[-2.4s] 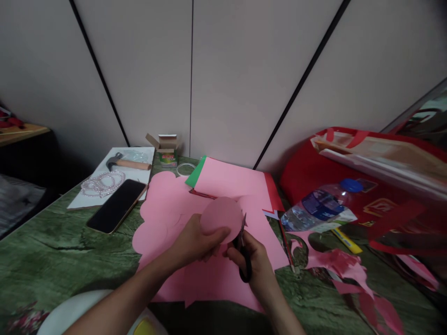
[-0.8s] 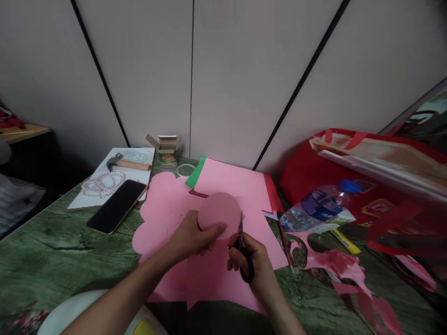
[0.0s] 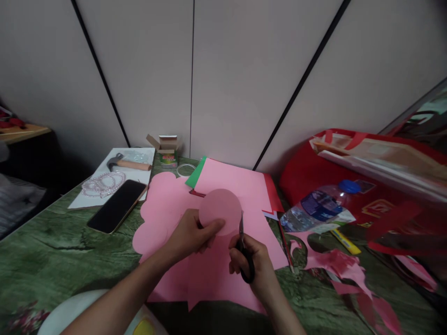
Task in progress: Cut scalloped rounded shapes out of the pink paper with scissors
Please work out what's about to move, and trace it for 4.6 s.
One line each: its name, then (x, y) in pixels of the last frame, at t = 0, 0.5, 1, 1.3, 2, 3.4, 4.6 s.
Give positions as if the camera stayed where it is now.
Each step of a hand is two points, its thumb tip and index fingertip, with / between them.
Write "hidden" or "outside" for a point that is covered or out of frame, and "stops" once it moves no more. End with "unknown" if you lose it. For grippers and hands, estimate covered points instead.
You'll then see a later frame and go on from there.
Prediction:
black-handled scissors: (243, 248) (244, 248) (244, 247) (245, 247) (250, 240) (245, 242) (232, 255)
pink paper circle: (221, 212) (222, 216) (223, 215) (223, 215) (181, 185) hidden hidden
large pink paper sheet with trimmed edge: (222, 261) (222, 261) (222, 261) (222, 261) (222, 261) (229, 210) (194, 185)
left hand: (223, 221)/(210, 245) (225, 227)/(212, 249) (225, 224)/(213, 248) (225, 224)/(214, 250) (195, 194)/(195, 203) (209, 199)/(206, 204) (190, 200)/(196, 197)
right hand: (228, 249)/(231, 251) (228, 247)/(230, 244) (229, 248)/(231, 247) (229, 246)/(231, 247) (237, 235)/(238, 237) (236, 233)/(234, 233) (217, 256)/(221, 246)

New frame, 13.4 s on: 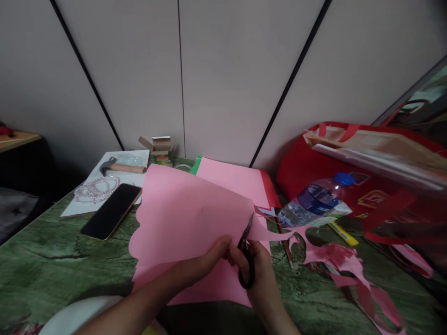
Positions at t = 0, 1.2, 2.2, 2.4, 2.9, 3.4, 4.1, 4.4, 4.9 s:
large pink paper sheet with trimmed edge: hidden (193, 213) (192, 207) (190, 205) (178, 197) (186, 198) stops
right hand: (228, 246)/(232, 249) (228, 246)/(231, 252) (229, 250)/(232, 254) (229, 251)/(231, 252) (223, 252)/(223, 242) (228, 249)/(229, 243) (230, 247)/(231, 246) stops

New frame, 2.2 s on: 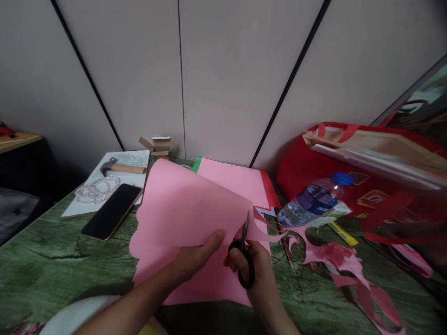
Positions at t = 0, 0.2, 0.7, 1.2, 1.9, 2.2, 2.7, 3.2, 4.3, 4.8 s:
large pink paper sheet with trimmed edge: (192, 207) (190, 205) (178, 197) (186, 198) (190, 199) stops
left hand: (219, 231)/(215, 249) (217, 228)/(216, 242) (217, 224)/(213, 248) (218, 228)/(223, 231) (224, 230)/(232, 249) (222, 230)/(228, 244) (219, 230)/(221, 234) (221, 232)/(224, 228) (218, 230)/(220, 229) (216, 227)/(220, 223)
right hand: (229, 250)/(232, 253) (229, 251)/(231, 251) (223, 251)/(223, 242) (228, 248)/(229, 243) (230, 247)/(231, 246) (230, 246)/(232, 247) (229, 247)/(232, 246) (230, 246)/(231, 245) (228, 247)/(232, 248) (228, 247)/(232, 250)

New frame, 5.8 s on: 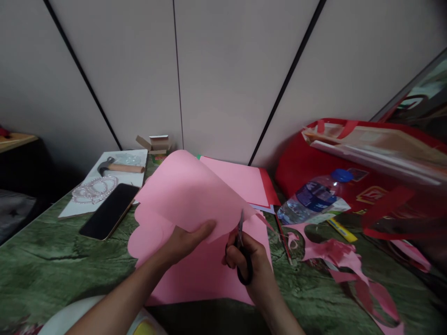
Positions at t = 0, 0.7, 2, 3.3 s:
black-handled scissors: (241, 246) (235, 237) stops
left hand: (211, 219)/(209, 215) (210, 219)/(207, 209) stops
right hand: (225, 247)/(231, 251) (221, 238)/(225, 238) (224, 237)/(227, 239) (222, 240)/(224, 240)

